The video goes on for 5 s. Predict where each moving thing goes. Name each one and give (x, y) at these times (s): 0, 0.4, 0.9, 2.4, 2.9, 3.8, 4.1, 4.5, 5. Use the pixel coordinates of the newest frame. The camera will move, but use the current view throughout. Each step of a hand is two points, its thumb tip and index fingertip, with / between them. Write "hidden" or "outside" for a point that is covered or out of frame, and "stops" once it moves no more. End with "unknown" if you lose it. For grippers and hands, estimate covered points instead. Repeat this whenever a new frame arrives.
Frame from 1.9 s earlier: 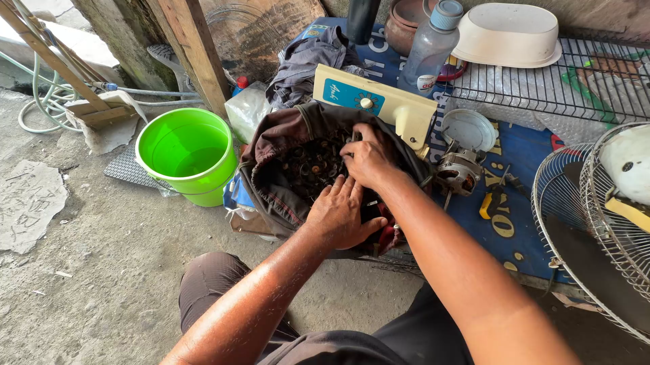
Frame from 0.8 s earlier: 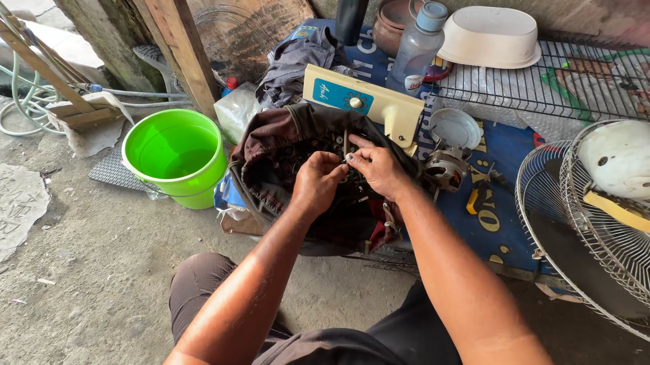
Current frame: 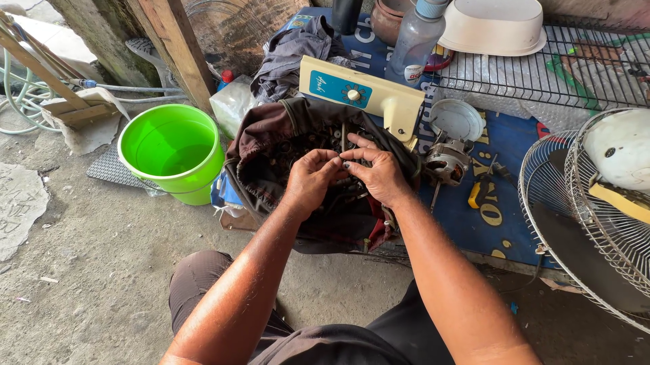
small metal screw: (340, 159) (340, 159) (342, 162) hidden hidden hidden hidden (419, 154) (422, 152)
left hand: (337, 157)/(339, 157) (333, 153)/(340, 160) (338, 158)/(343, 164) (402, 175)/(387, 170) (401, 175)/(386, 172) (404, 175)/(389, 173) (416, 163)/(421, 144) stops
right hand: (345, 166)/(341, 158) (345, 166)/(344, 156) (347, 166)/(350, 158) (418, 154)/(424, 153) (421, 158)/(426, 157) (418, 159)/(424, 159) (422, 159)/(426, 160) stops

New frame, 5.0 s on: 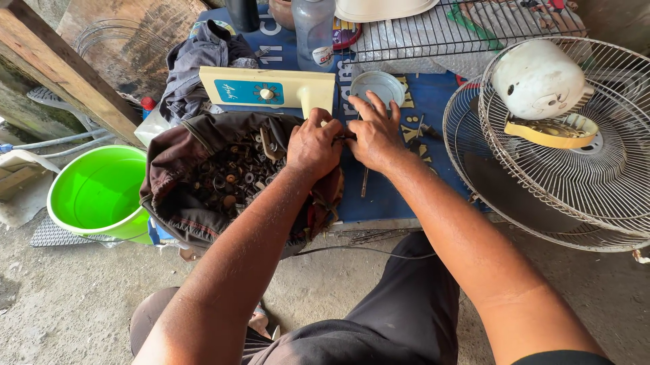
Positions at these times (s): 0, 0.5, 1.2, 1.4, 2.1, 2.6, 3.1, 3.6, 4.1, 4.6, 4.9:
left hand: (338, 145)/(340, 130) (337, 146)/(342, 129) (339, 147)/(333, 114) (322, 155)/(314, 133) (317, 161)/(313, 148) (336, 182)/(320, 149) stops
right hand: (349, 144)/(349, 139) (347, 146)/(352, 138) (350, 143)/(350, 141) (347, 146)/(351, 134) (348, 141)/(350, 142) (356, 143)/(347, 130) (365, 121)/(359, 118) (356, 111)/(348, 112) (357, 106)/(351, 97) (355, 108)/(350, 99) (357, 120)/(349, 115)

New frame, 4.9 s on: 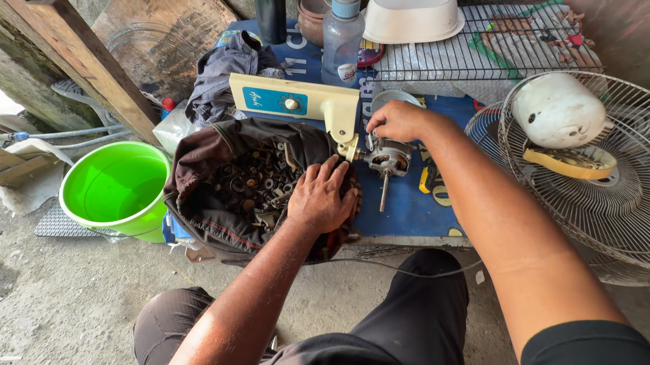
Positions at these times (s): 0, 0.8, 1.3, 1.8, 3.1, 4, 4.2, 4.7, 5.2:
left hand: (354, 191)/(343, 161) (352, 191)/(342, 160) (352, 192)/(341, 162) (353, 192)/(342, 161) (352, 192)/(342, 163) (352, 193)/(341, 163) (352, 192)/(341, 163) (351, 192)/(340, 159) (294, 202)/(273, 178)
right hand: (376, 135)/(368, 129) (374, 139)/(364, 139) (372, 137)/(365, 138) (368, 136)/(364, 136) (367, 140)/(365, 132) (365, 155)/(367, 158) (361, 153)/(365, 150) (354, 147)/(360, 144) (278, 162)/(277, 166)

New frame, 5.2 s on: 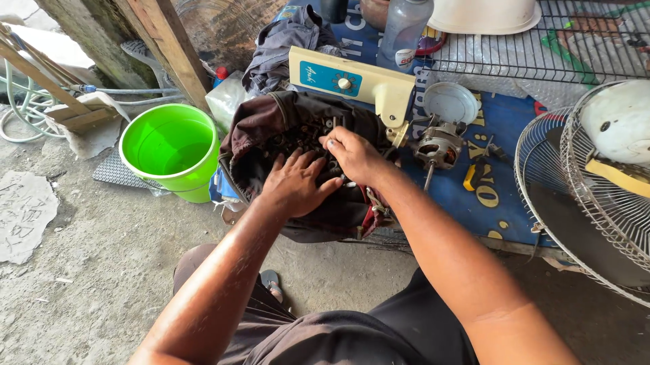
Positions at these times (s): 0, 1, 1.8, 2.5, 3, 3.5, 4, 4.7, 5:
left hand: (341, 182)/(322, 156) (331, 185)/(315, 166) (328, 179)/(321, 168) (340, 166)/(314, 144) (337, 153)/(319, 131) (339, 171)/(336, 161) (339, 153)/(321, 150) (345, 185)/(345, 166) (308, 162)/(309, 143)
right hand: (330, 140)/(327, 145) (344, 168)/(346, 170) (349, 164)/(348, 163) stops

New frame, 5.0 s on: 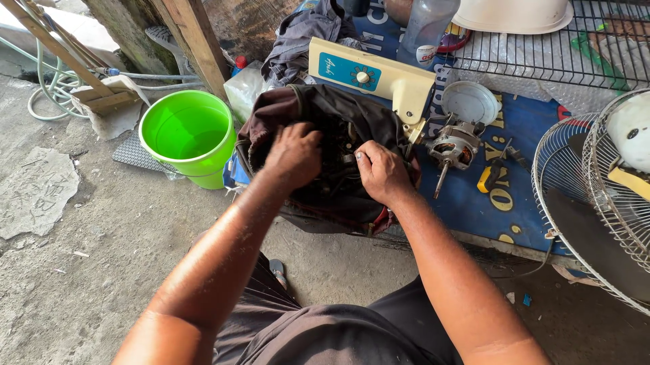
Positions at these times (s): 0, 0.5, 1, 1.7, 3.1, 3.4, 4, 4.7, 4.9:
left hand: (318, 151)/(320, 133) (309, 164)/(307, 138) (323, 171)/(291, 157) (376, 153)/(365, 130) (299, 146)/(304, 136) (290, 146)/(292, 141) (298, 148)/(309, 128) (319, 175)/(327, 152) (322, 181)/(328, 161)
right hand: (360, 154)/(361, 155) (359, 155)/(360, 156) (356, 155)/(357, 156) (384, 136)/(378, 137) (380, 138)/(373, 138) (378, 139)/(373, 139) (378, 139)/(372, 138) (374, 141)/(369, 140) (372, 139)/(366, 138)

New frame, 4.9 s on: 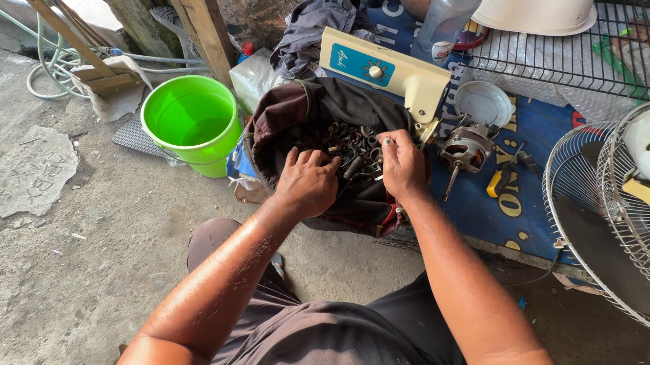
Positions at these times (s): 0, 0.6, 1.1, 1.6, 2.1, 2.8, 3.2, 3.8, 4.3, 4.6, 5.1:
left hand: (332, 176)/(338, 156) (331, 180)/(328, 167) (312, 131)/(316, 119) (335, 157)/(326, 129) (352, 174)/(355, 156) (313, 129)/(310, 124) (310, 125)/(309, 122) (323, 129)/(324, 128) (318, 129)/(323, 126) (313, 120)/(319, 114) (312, 131)/(320, 128)
right hand: (386, 136)/(380, 135) (359, 156)/(360, 157) stops

